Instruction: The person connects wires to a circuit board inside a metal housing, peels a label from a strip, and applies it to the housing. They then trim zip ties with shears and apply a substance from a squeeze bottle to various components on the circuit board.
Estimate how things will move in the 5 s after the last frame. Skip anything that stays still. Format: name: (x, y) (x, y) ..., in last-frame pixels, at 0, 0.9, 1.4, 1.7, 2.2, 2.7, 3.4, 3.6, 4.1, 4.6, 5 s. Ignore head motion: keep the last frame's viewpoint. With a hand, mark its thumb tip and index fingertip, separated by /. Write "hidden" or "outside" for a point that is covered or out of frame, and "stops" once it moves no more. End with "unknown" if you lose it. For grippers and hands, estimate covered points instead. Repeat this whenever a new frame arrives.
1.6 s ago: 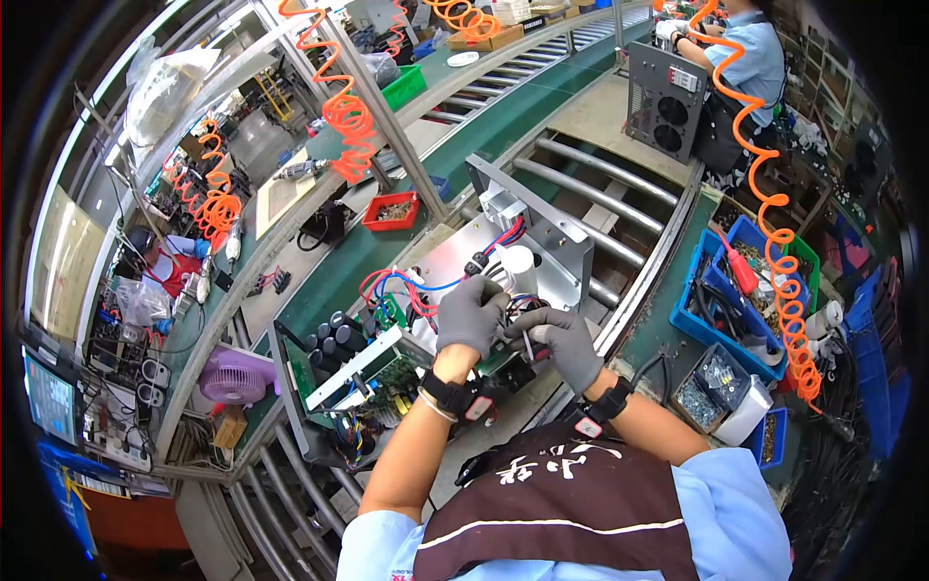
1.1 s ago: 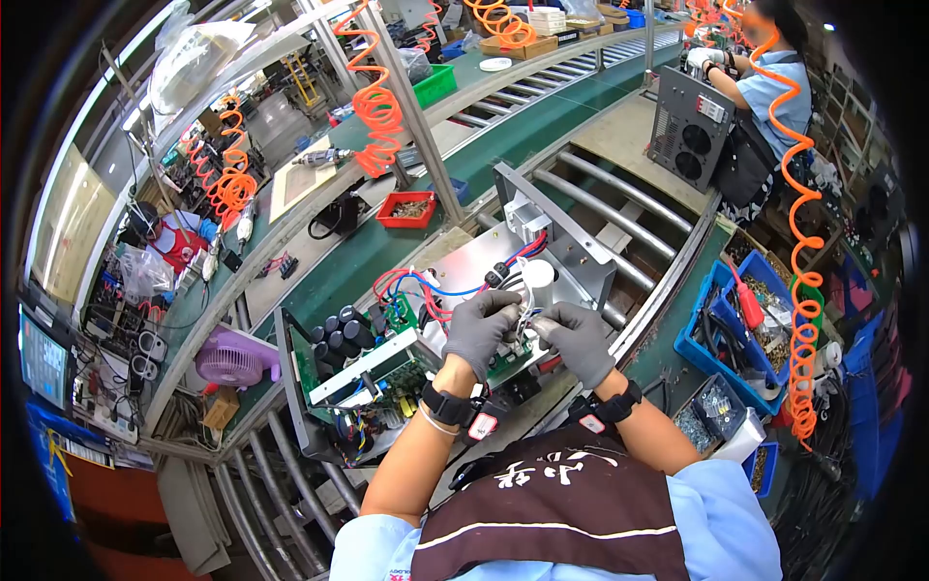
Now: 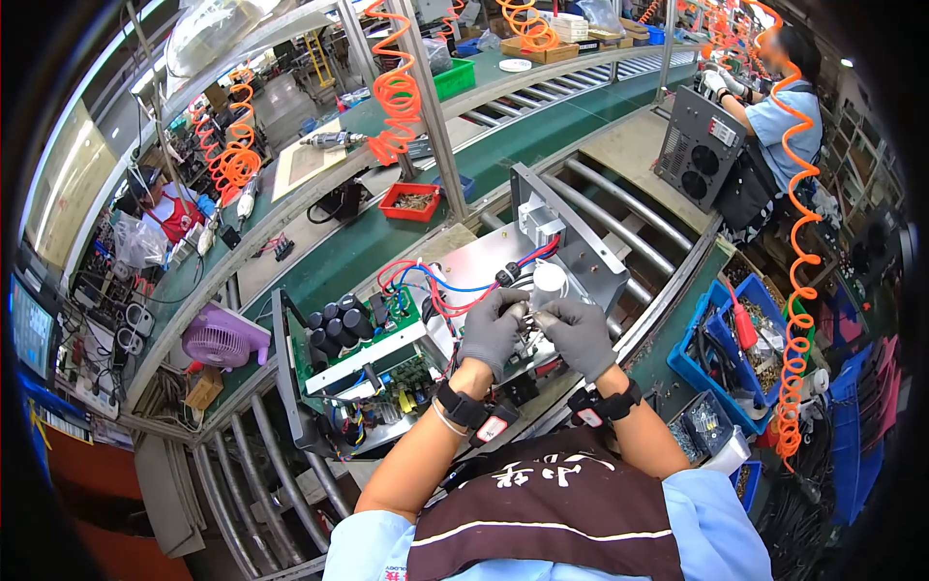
black-handled shears: (647, 398) (647, 398) (647, 398) (647, 398) (647, 398) (647, 398) (657, 397) (661, 395) (553, 356) (558, 351) (565, 346)
white zip tie: (528, 312) (526, 310) (523, 300) (525, 300) (524, 301) (523, 301) (515, 298) (505, 305) (528, 325) (542, 340) (538, 339)
left hand: (520, 306)/(525, 297) (519, 305)/(523, 299) (519, 298)/(523, 295) (520, 288)/(524, 285) (516, 286)/(516, 277) (524, 293)/(526, 286) (520, 305)/(523, 299) (511, 308)/(514, 304) (528, 330)/(527, 326) (539, 352)/(537, 344) (540, 363)/(538, 351)
right hand: (540, 318)/(540, 316) (535, 315)/(531, 312) (531, 307)/(530, 297) (535, 313)/(534, 304) (535, 317)/(527, 311) (653, 410)/(660, 405) (657, 393)/(651, 391) (685, 394)/(657, 375) (556, 382)/(576, 320) (565, 377)/(583, 314) (566, 374)/(572, 323)

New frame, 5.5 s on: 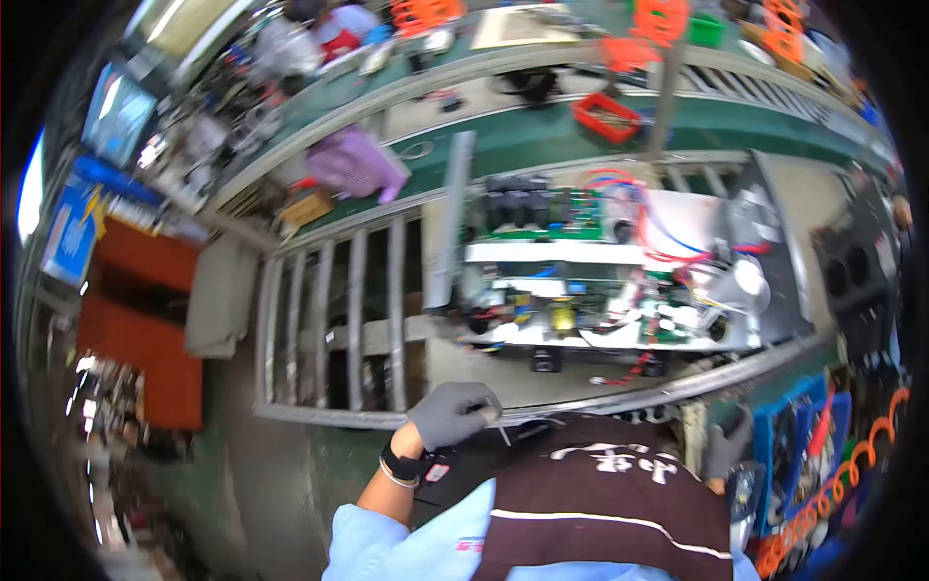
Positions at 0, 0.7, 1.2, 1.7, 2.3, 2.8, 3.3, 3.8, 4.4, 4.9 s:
red squeeze bottle: (820, 428) (820, 428) (820, 428) (820, 428) (825, 415) (727, 293) (689, 267) (670, 259) (678, 260) (676, 252)
metal housing with circuit boards: (610, 261) (610, 261) (610, 261) (654, 262) (677, 254) (679, 251) stops
left hand: (491, 414)/(490, 411) (347, 373)/(343, 369) (494, 265)/(485, 200) (529, 254)/(518, 212) (591, 333)/(579, 237) (598, 300)/(606, 243) (608, 300)/(616, 224) (614, 293)/(613, 224) (615, 284)/(615, 220) (604, 304)/(613, 222)
right hand: (719, 429)/(742, 403) (743, 401)/(760, 398) (785, 436)/(797, 432) (816, 427)/(824, 422) (840, 438)/(835, 412) (719, 297)/(753, 271) (654, 267)/(689, 246) (633, 266)/(670, 237) (645, 270)/(689, 240) (645, 262)/(691, 238)

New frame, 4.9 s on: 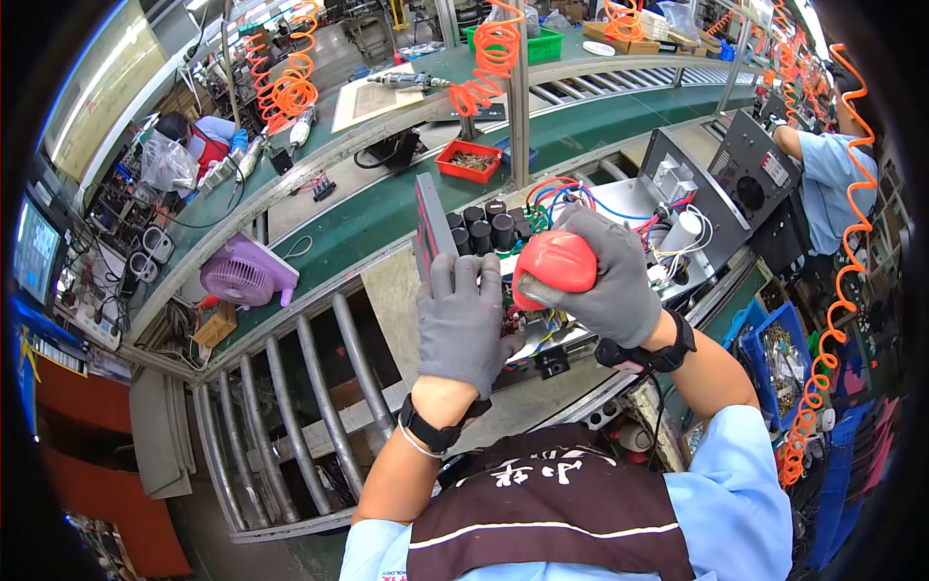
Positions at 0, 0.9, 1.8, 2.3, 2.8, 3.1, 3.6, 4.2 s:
red squeeze bottle: (555, 267) (618, 210) (618, 219) (617, 217) (606, 220) (518, 229) (670, 215) (645, 354)
left hand: (507, 338)/(489, 263) (518, 345)/(500, 276) (508, 344)/(502, 290) (510, 342)/(500, 291) (512, 342)/(500, 290) (513, 343)/(501, 291) (520, 345)/(500, 289) (516, 334)/(494, 283)
right hand: (523, 289)/(559, 251) (603, 193)/(614, 170) (590, 214)/(617, 184) (577, 230)/(613, 182) (574, 229)/(604, 193) (506, 237)/(528, 196) (660, 214)/(681, 186) (672, 351)/(660, 339)

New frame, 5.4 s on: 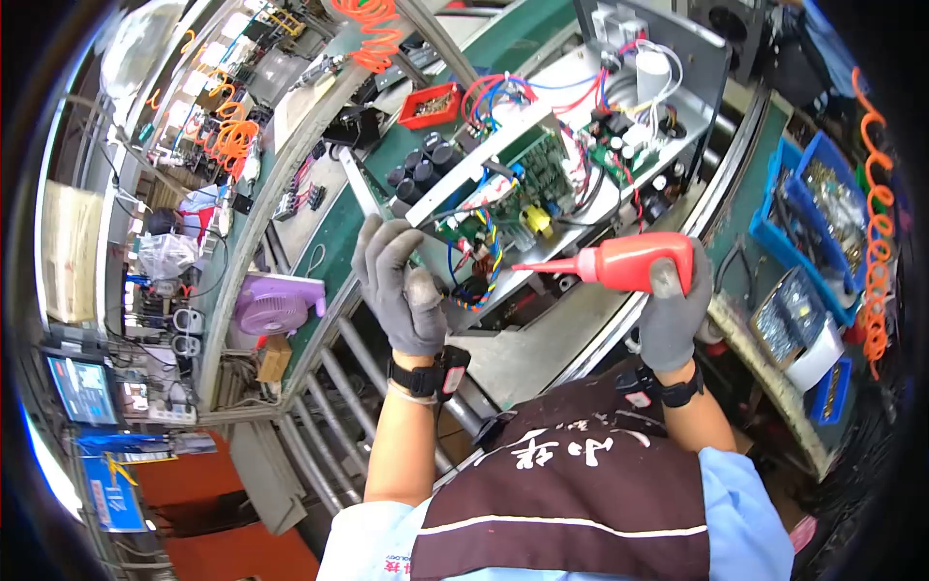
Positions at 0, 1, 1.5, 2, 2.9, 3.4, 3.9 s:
red squeeze bottle: (633, 263) (674, 160) (652, 159) (625, 154) (570, 115) (533, 119) (536, 113)
left hand: (424, 272)/(413, 236) (408, 292)/(400, 260) (393, 318)/(385, 281) (383, 335)/(373, 295) (375, 339)/(368, 299) (372, 339)/(369, 311) (375, 338)/(368, 301)
right hand: (658, 259)/(661, 246) (695, 144)/(688, 146) (667, 155)/(664, 147) (623, 159)/(630, 139) (557, 133)/(564, 101) (531, 135)/(535, 106) (529, 115)/(538, 105)

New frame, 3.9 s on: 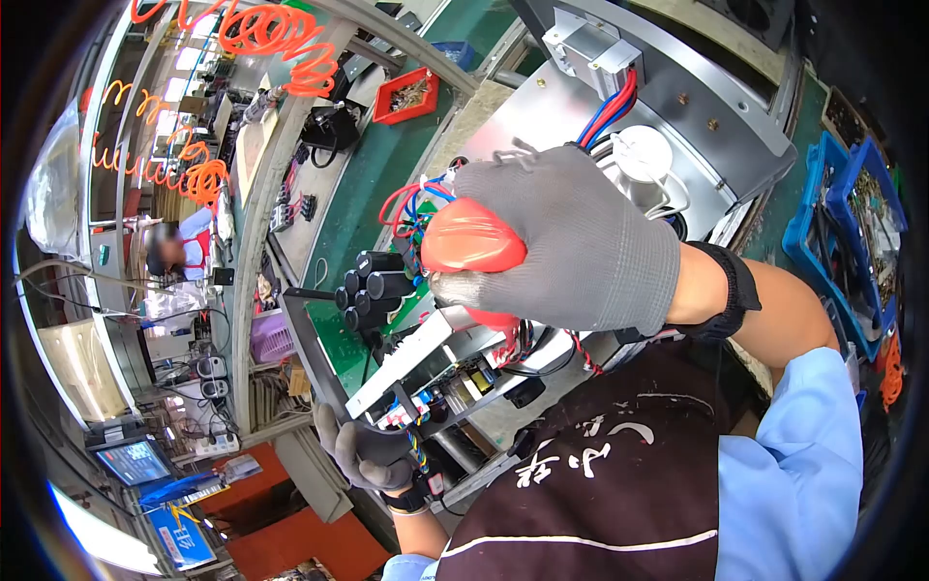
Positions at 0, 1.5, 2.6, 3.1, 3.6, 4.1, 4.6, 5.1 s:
red squeeze bottle: (473, 257) (485, 253) (563, 418) (611, 422) (649, 372) (587, 429) (635, 399) (670, 409)
left hand: (360, 466)/(349, 424) (366, 461)/(352, 412) (391, 453)/(369, 393) stops
right hand: (458, 280)/(481, 224) (444, 261)/(493, 205) (570, 433)/(570, 438) (601, 424)/(631, 424) (632, 384)/(665, 371) (582, 437)/(602, 439) (621, 404)/(654, 393) (656, 421)/(683, 401)

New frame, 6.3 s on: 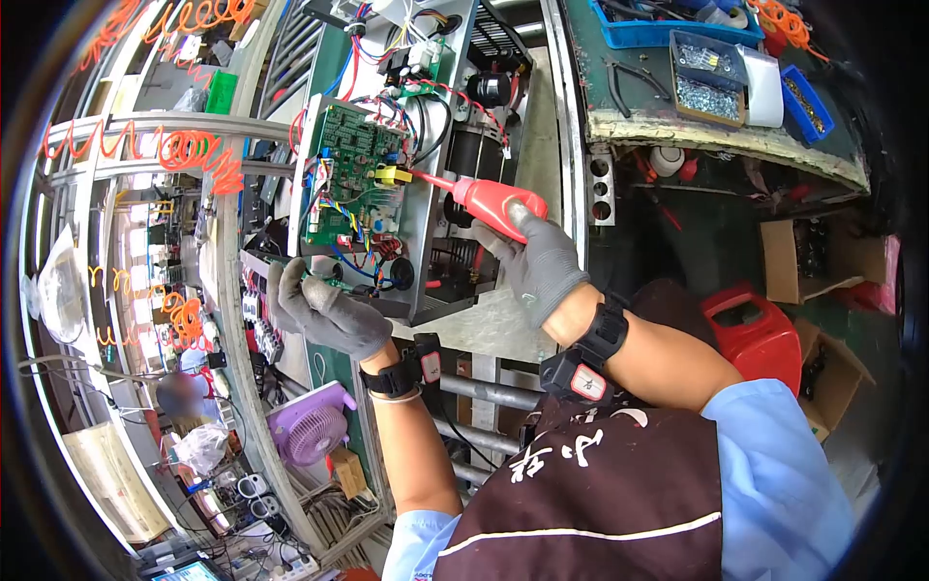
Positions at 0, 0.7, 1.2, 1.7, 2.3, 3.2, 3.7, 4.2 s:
red squeeze bottle: (498, 205) (492, 207) (575, 191) (551, 235) (514, 236) (485, 248) (518, 258) (479, 274)
left hand: (311, 281)/(302, 262) (312, 281)/(302, 264) (309, 281)/(299, 262) (314, 281)/(300, 261) (310, 284)/(288, 260) (307, 283)/(286, 255) (343, 270)/(302, 260) (347, 269)/(304, 260)
right hand: (514, 200)/(505, 201) (513, 200)/(501, 203) (603, 182)/(579, 182) (558, 219)/(561, 222) (516, 231)/(528, 228) (484, 258)/(481, 227) (513, 270)/(526, 245) (495, 291)/(485, 272)

